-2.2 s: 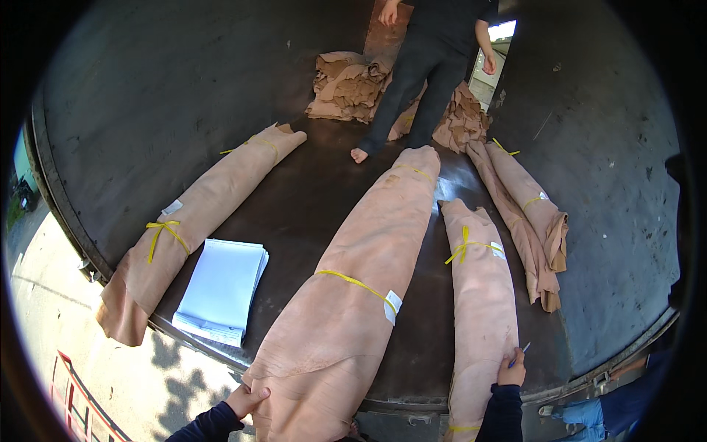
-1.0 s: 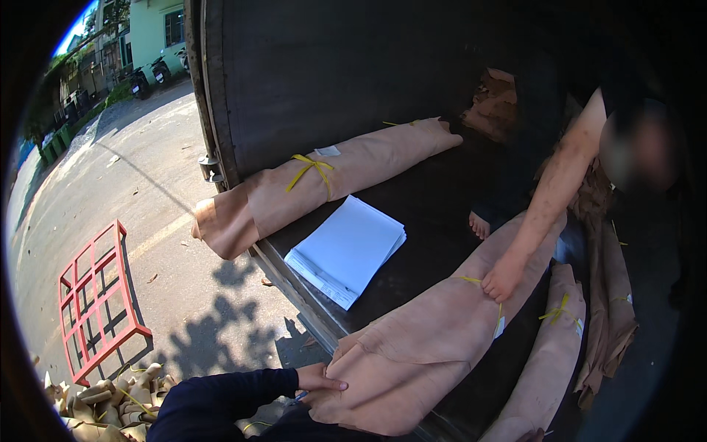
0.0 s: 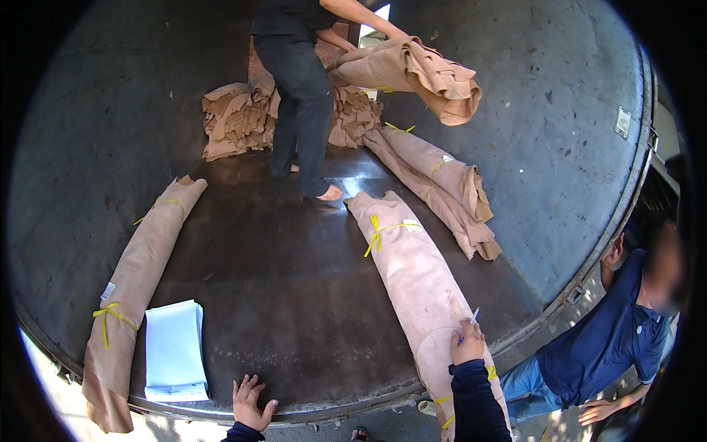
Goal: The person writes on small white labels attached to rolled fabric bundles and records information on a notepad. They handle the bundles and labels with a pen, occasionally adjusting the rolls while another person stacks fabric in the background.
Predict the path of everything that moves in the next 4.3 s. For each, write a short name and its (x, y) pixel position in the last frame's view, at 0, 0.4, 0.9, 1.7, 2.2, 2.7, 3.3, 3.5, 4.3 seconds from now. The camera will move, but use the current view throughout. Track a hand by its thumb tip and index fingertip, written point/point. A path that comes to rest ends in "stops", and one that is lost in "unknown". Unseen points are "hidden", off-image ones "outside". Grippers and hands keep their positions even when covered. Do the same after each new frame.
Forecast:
left hand: (278, 403)/(265, 389) (280, 403)/(266, 388) (283, 403)/(270, 389) (343, 272)/(333, 264) (293, 383)/(284, 387) stops

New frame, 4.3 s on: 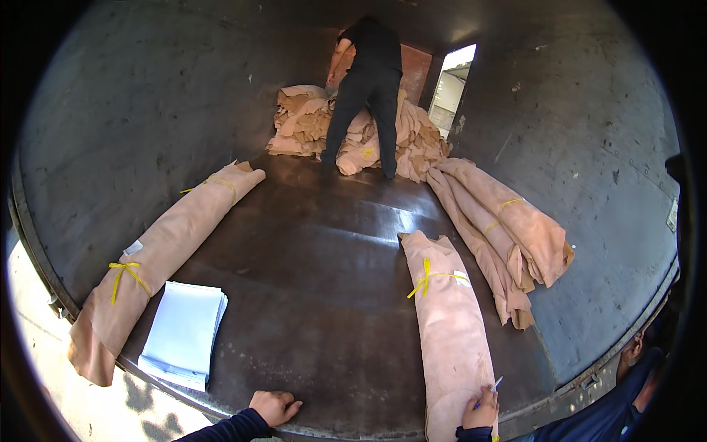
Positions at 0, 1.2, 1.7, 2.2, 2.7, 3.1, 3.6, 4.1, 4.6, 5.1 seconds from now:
left hand: (301, 404)/(289, 406) (293, 401)/(281, 403) (295, 400)/(283, 403) (295, 400)/(283, 402) (291, 400)/(285, 398) stops

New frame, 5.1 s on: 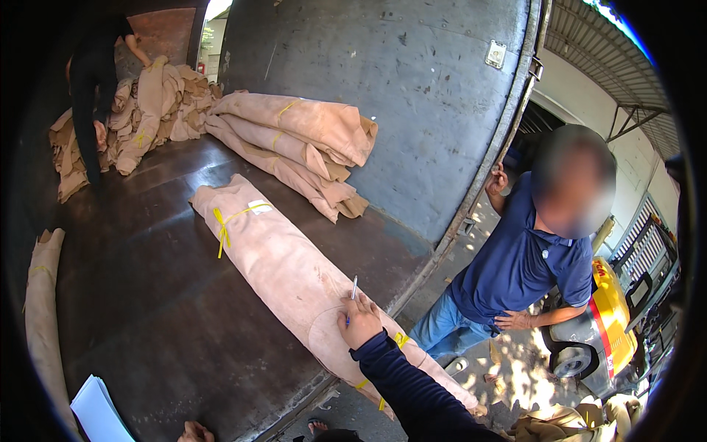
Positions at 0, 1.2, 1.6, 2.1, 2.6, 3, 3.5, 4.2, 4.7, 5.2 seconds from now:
blue ballpoint pen: (352, 298) (353, 296) (358, 297) (357, 296) (359, 287) (358, 286) (358, 295) (357, 296) (358, 297) (352, 277)
right hand: (342, 315)/(345, 300) (344, 315)/(347, 299) (347, 309)/(350, 292) (347, 309)/(351, 293) (345, 307)/(350, 292) (346, 308)/(350, 292) (347, 308)/(350, 292) (346, 309)/(349, 293) (345, 304)/(349, 290) (343, 275)/(339, 262)

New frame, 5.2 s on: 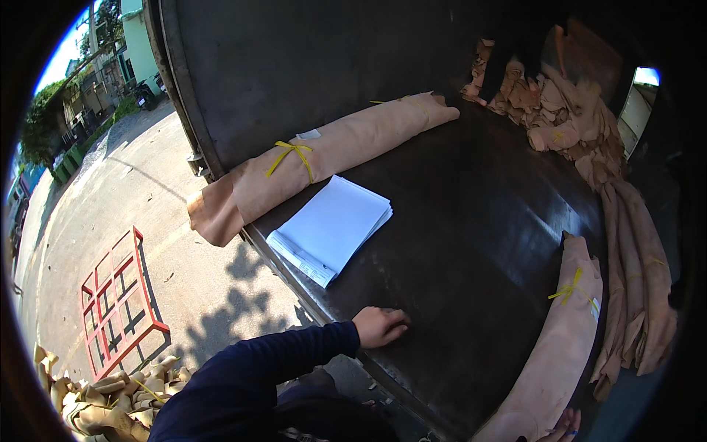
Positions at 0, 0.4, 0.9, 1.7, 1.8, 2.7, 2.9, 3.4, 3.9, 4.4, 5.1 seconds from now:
blue ballpoint pen: (570, 429) (522, 403) (384, 286) (378, 244) (380, 242) (376, 254) (375, 254) (376, 255) stops
clipboard with white papers: (330, 229) (330, 229) (338, 237) (363, 276) stops
left hand: (404, 330)/(405, 323) (311, 209)/(302, 206) (311, 218)/(312, 222) (328, 263)/(343, 243) stops
right hand: (574, 422)/(580, 412) (567, 415)/(534, 399) (371, 279)/(382, 286) (397, 234)/(378, 241) (390, 235)/(378, 242) (362, 250)/(362, 250) stops

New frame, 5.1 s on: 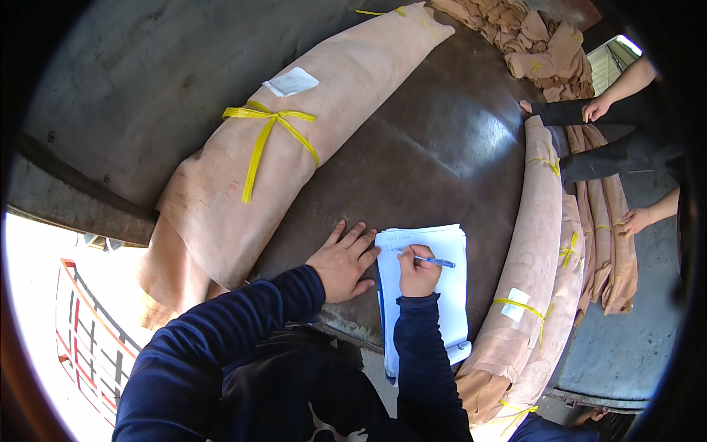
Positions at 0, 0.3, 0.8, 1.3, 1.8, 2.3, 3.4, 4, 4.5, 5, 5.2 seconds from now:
blue ballpoint pen: (425, 257) (426, 259) (426, 253) (566, 194) (493, 371) (496, 371) (525, 366) (520, 359) stops
right hand: (404, 250)/(404, 251) (406, 250)/(405, 250) (408, 245)/(407, 244) (559, 189)/(550, 167) (480, 360)/(511, 367) (489, 362)/(514, 367) (523, 358)/(537, 363) (523, 348)/(530, 353) (525, 348)/(531, 354) (520, 351)/(527, 356) (520, 352)/(528, 356)

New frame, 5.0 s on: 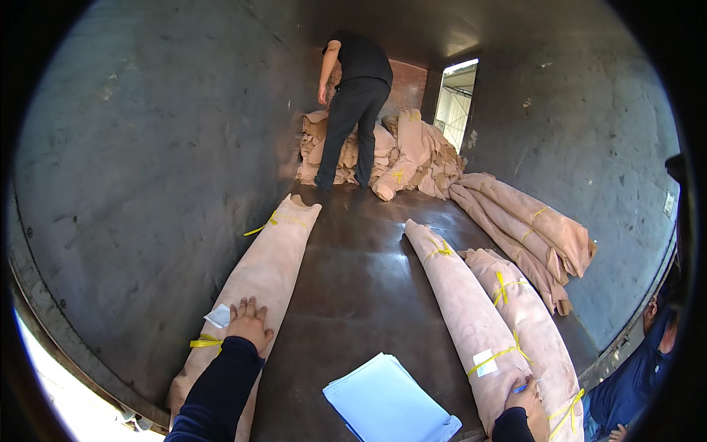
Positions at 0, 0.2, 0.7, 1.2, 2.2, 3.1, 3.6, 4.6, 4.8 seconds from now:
left hand: (270, 331)/(262, 307) (270, 331)/(263, 307) (269, 332)/(261, 307) (268, 332)/(262, 308) (253, 333)/(249, 303) (268, 334)/(261, 308) stops

